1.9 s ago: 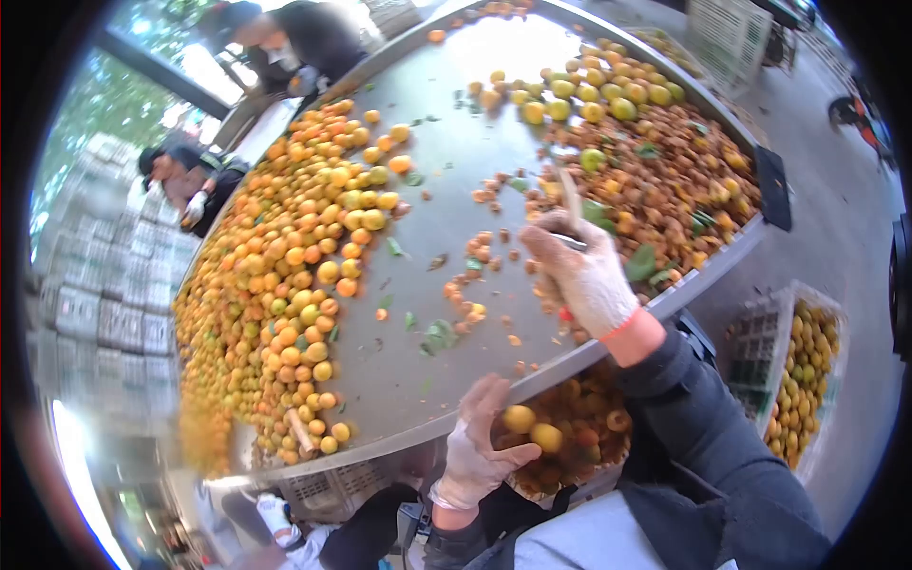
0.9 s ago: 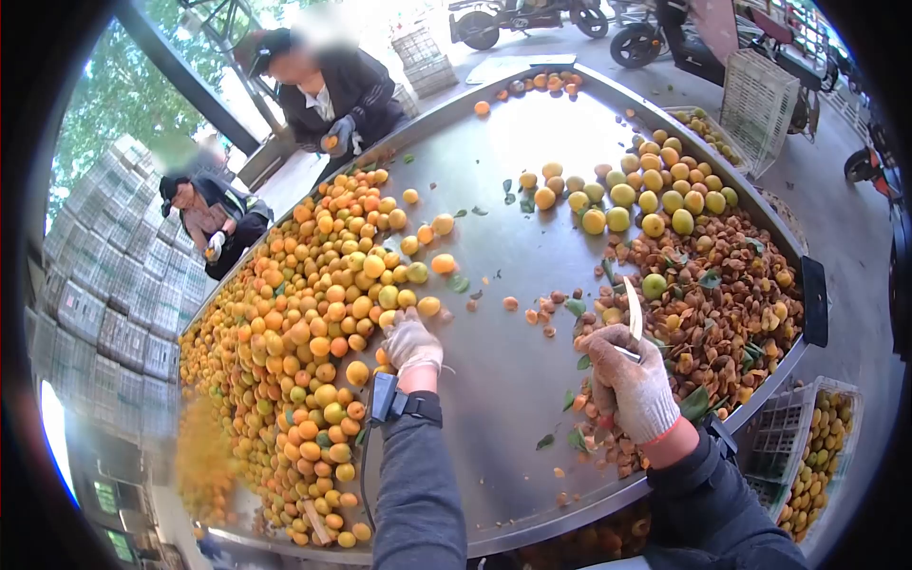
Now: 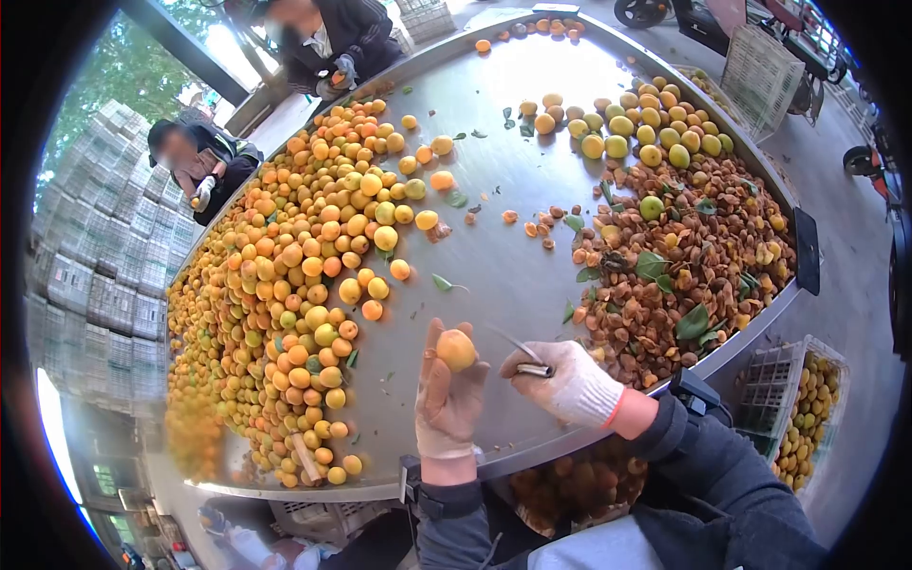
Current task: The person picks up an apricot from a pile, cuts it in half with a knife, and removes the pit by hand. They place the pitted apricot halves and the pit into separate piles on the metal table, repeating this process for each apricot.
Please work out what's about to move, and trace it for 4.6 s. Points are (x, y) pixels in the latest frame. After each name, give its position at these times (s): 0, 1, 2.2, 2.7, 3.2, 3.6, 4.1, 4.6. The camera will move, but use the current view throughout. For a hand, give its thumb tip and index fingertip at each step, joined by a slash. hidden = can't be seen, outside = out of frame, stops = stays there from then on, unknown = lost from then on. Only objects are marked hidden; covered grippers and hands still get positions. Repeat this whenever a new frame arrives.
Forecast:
curved knife with red handle: (539, 363) (513, 401) (524, 404) (555, 366) (633, 331) (600, 359) (579, 316) (529, 376)
yellow-orange apricot: (455, 349) (464, 385) (446, 396) (487, 403) (520, 409) (540, 411) (528, 419) (494, 393)
left hand: (432, 365)/(437, 326) (462, 398)/(458, 366) (474, 406)/(445, 369) (491, 397)/(481, 368) (483, 388)/(515, 373) (521, 387)/(540, 384) (506, 386)/(537, 380) (477, 381)/(478, 361)
right hand: (518, 378)/(510, 373) (506, 412)/(495, 397) (528, 423)/(522, 424) (519, 400)/(511, 388) (584, 319)/(573, 304) (534, 356)/(524, 345) (539, 317)/(535, 304) (499, 395)/(491, 379)

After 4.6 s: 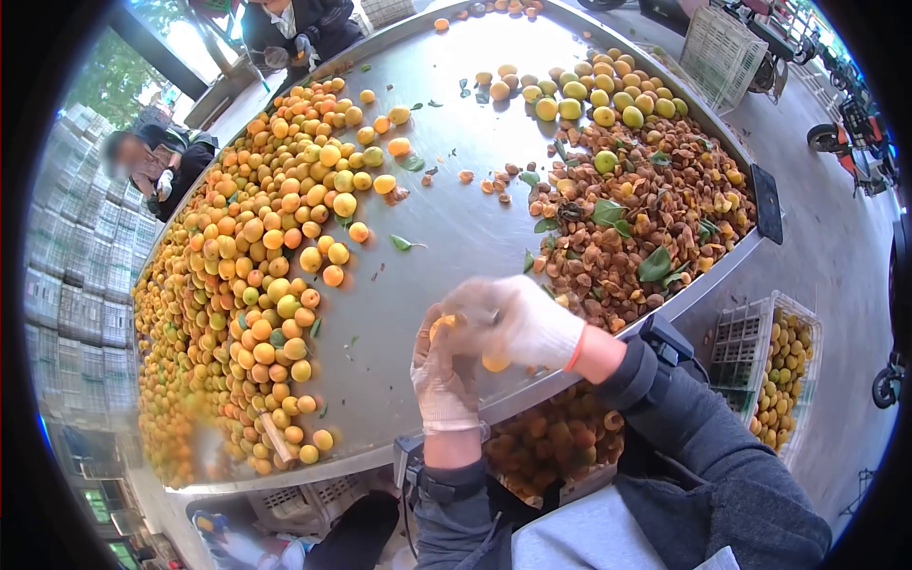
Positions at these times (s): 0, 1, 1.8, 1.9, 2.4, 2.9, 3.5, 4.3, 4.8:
curved knife with red handle: (493, 311) (547, 246) (496, 259) (478, 286) (467, 327) (469, 333) (478, 282) (500, 252) (560, 217)
yellow-orange apricot: (459, 336) (538, 401) hidden hidden hidden hidden hidden hidden hidden
small orange apricot: (333, 275) (333, 275) (376, 281) (394, 285) (415, 304) (431, 314) (450, 301) (478, 279) (461, 324)
left hand: (441, 326)/(441, 309) (555, 417)/(533, 382) (387, 294)/(370, 272) (400, 305)/(381, 277) (417, 316)/(388, 287) (460, 323)/(423, 294) (460, 314)/(438, 283) (498, 403)/(519, 354) (434, 311)/(465, 302)
right hand: (465, 333)/(455, 317) (519, 259)/(513, 240) (474, 286)/(463, 280) (462, 307)/(450, 301) (461, 340)/(452, 330) (456, 337)/(445, 329) (454, 305)/(457, 283) (478, 247)/(464, 277) (509, 217)/(498, 201)

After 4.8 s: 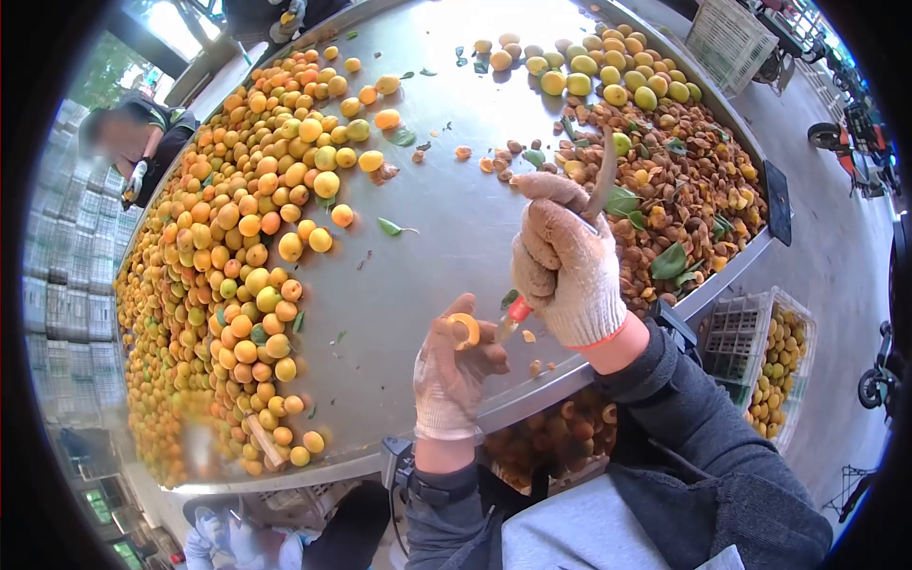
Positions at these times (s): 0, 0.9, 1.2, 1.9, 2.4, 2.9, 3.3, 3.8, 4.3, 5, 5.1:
curved knife with red handle: (589, 217) (558, 226) (506, 264) (514, 257) (511, 249) (483, 296) (472, 332) (471, 336) (507, 285) (497, 312) (526, 279)
small orange apricot: (463, 331) (489, 332) (435, 317) hidden hidden hidden hidden hidden hidden hidden hidden
small orange apricot: (342, 215) (342, 215) (342, 215) (342, 215) (349, 216) (417, 285) (420, 310) (434, 324) (447, 317) (407, 323) (416, 326)
left hand: (433, 316)/(466, 302) (456, 309)/(492, 296) (412, 308)/(432, 284) (517, 387)/(514, 343) (353, 219)/(348, 204) (408, 297)/(406, 264) (411, 320)/(414, 286) (454, 328)/(421, 296) (468, 325)/(430, 294) (375, 324)/(396, 293) (384, 322)/(407, 295)
right hand: (527, 214)/(514, 192) (517, 216)/(510, 195) (472, 271)/(457, 257) (494, 270)/(485, 248) (504, 248)/(482, 225) (471, 310)/(457, 300) (467, 343)/(438, 323) (470, 363)/(451, 367) (477, 314)/(472, 292) (480, 330)/(462, 318) (487, 287)/(469, 275)

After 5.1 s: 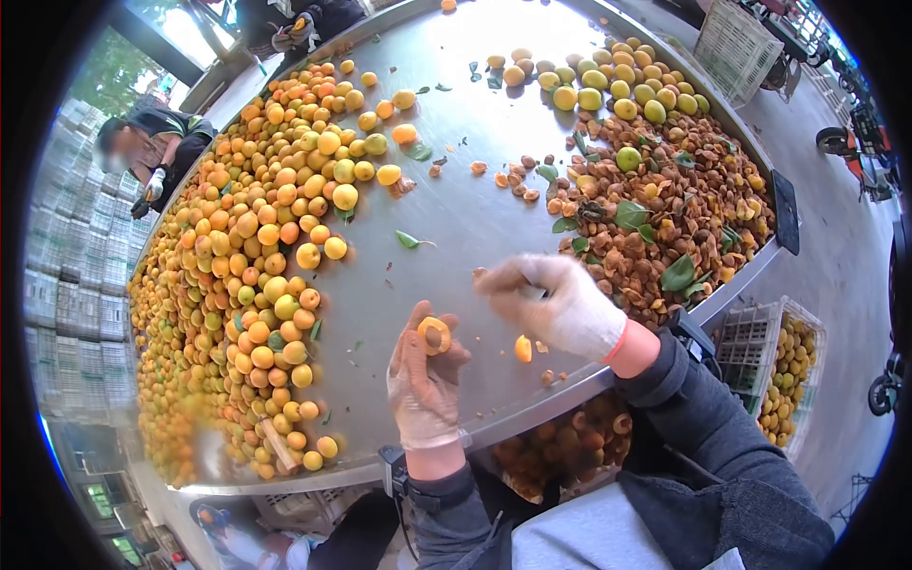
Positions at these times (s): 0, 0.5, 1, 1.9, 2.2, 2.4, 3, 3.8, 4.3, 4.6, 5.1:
curved knife with red handle: (539, 291) (607, 269) (588, 286) (636, 217) (620, 212) (612, 213) (490, 300) (495, 360) (488, 358) (492, 363) (527, 285)
small orange apricot: (433, 335) (505, 324) (502, 312) (543, 342) (579, 441) hidden hidden hidden hidden hidden hidden
pale yellow apricot: hidden hidden hidden hidden hidden hidden (392, 326) (429, 341) (456, 346) (455, 345) (403, 327)
left hand: (403, 331)/(425, 305) (485, 315)/(487, 304) (482, 317)/(479, 300) (546, 350)/(526, 331) (563, 428)/(554, 385) (329, 355)/(299, 345) (406, 347)/(377, 312) (420, 359)/(414, 317) (472, 356)/(432, 322) (479, 352)/(439, 314) (426, 335)/(397, 302)
right hand: (502, 298)/(485, 286) (550, 250)/(541, 225) (545, 258)/(530, 235) (612, 187)/(605, 167) (590, 188)/(585, 171) (583, 191)/(574, 172) (460, 317)/(450, 309) (485, 374)/(473, 363) (489, 376)/(470, 370) (486, 365)/(472, 353) (500, 335)/(486, 321)

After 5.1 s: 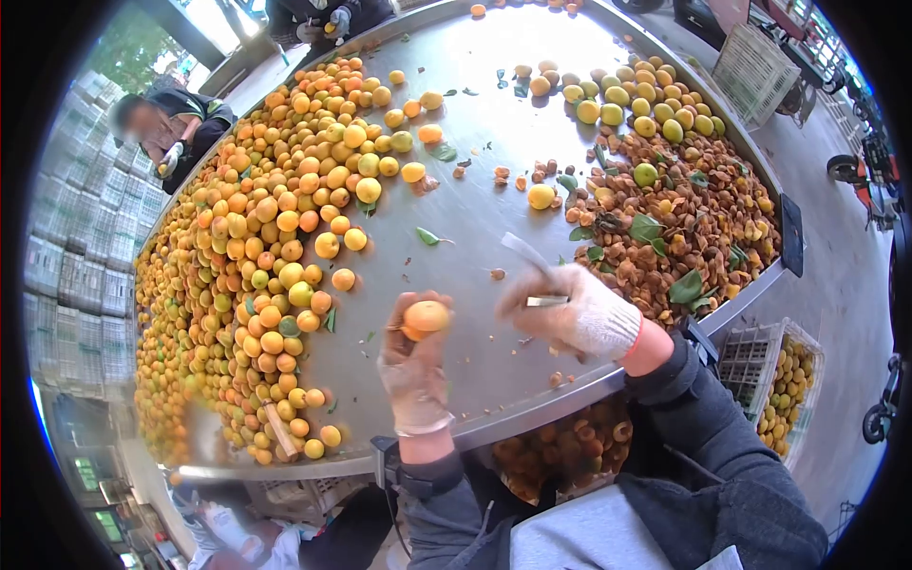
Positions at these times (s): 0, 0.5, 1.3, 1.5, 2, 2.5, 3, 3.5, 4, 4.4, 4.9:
curved knife with red handle: (550, 285) (545, 302) (623, 241) (594, 246) (525, 318) (486, 345) (586, 241) (663, 207) (702, 196) (636, 224) (553, 291)
pale yellow apricot: (425, 319) (459, 324) (522, 342) (507, 350) (476, 323) (492, 326) (508, 328) (603, 339) hidden hidden hidden
bright yellow apricot: (540, 197) (540, 197) (540, 197) (540, 197) (540, 197) (540, 197) (540, 197) (540, 197) (540, 197) (535, 207) (513, 251)
left hand: (447, 327)/(420, 294) (450, 323)/(454, 294) (499, 318)/(516, 306) (487, 320)/(510, 313) (451, 316)/(471, 294) (484, 329)/(475, 304) (481, 314)/(490, 295) (604, 342)/(596, 319) (573, 248)/(555, 216) (542, 208)/(529, 189) (504, 257)/(509, 239)
right hand: (522, 330)/(508, 317) (516, 310)/(498, 302) (574, 236)/(571, 218) (562, 236)/(558, 217) (505, 326)/(500, 316) (493, 347)/(490, 335) (571, 242)/(576, 220) (639, 198)/(637, 190) (677, 181)/(670, 175) (622, 230)/(606, 231) (551, 297)/(533, 284)

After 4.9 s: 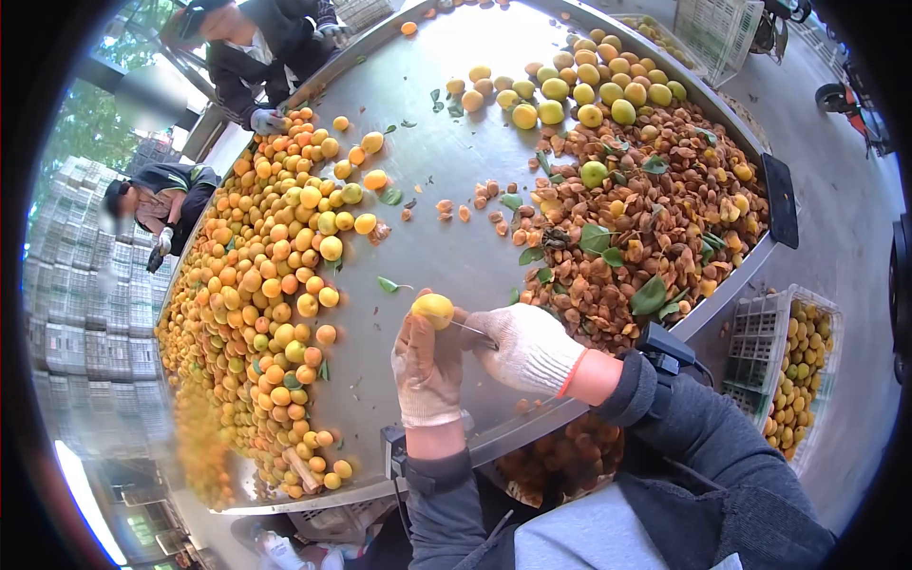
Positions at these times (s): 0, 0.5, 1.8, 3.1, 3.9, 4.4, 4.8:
curved knife with red handle: (484, 336) (457, 343) (516, 311) (499, 297) (518, 269) (444, 367) (443, 390)
bright yellow apricot: (432, 311) (438, 336) (453, 379) (391, 409) hidden hidden hidden
round orange apricot: (325, 335) (325, 335) (325, 335) (325, 335) (325, 335) (364, 364) (392, 380)
left hand: (418, 322)/(431, 296) (452, 335)/(423, 314) (429, 371)/(450, 352) (418, 404)/(402, 396) (324, 340)/(303, 334) (347, 374)/(362, 346) (367, 388)/(394, 357)
right hand: (481, 344)/(465, 332) (458, 371)/(453, 373) (464, 305)/(454, 286) (463, 310)/(448, 298) (505, 221)/(488, 218) (434, 379)/(424, 375) (439, 400)/(426, 390)

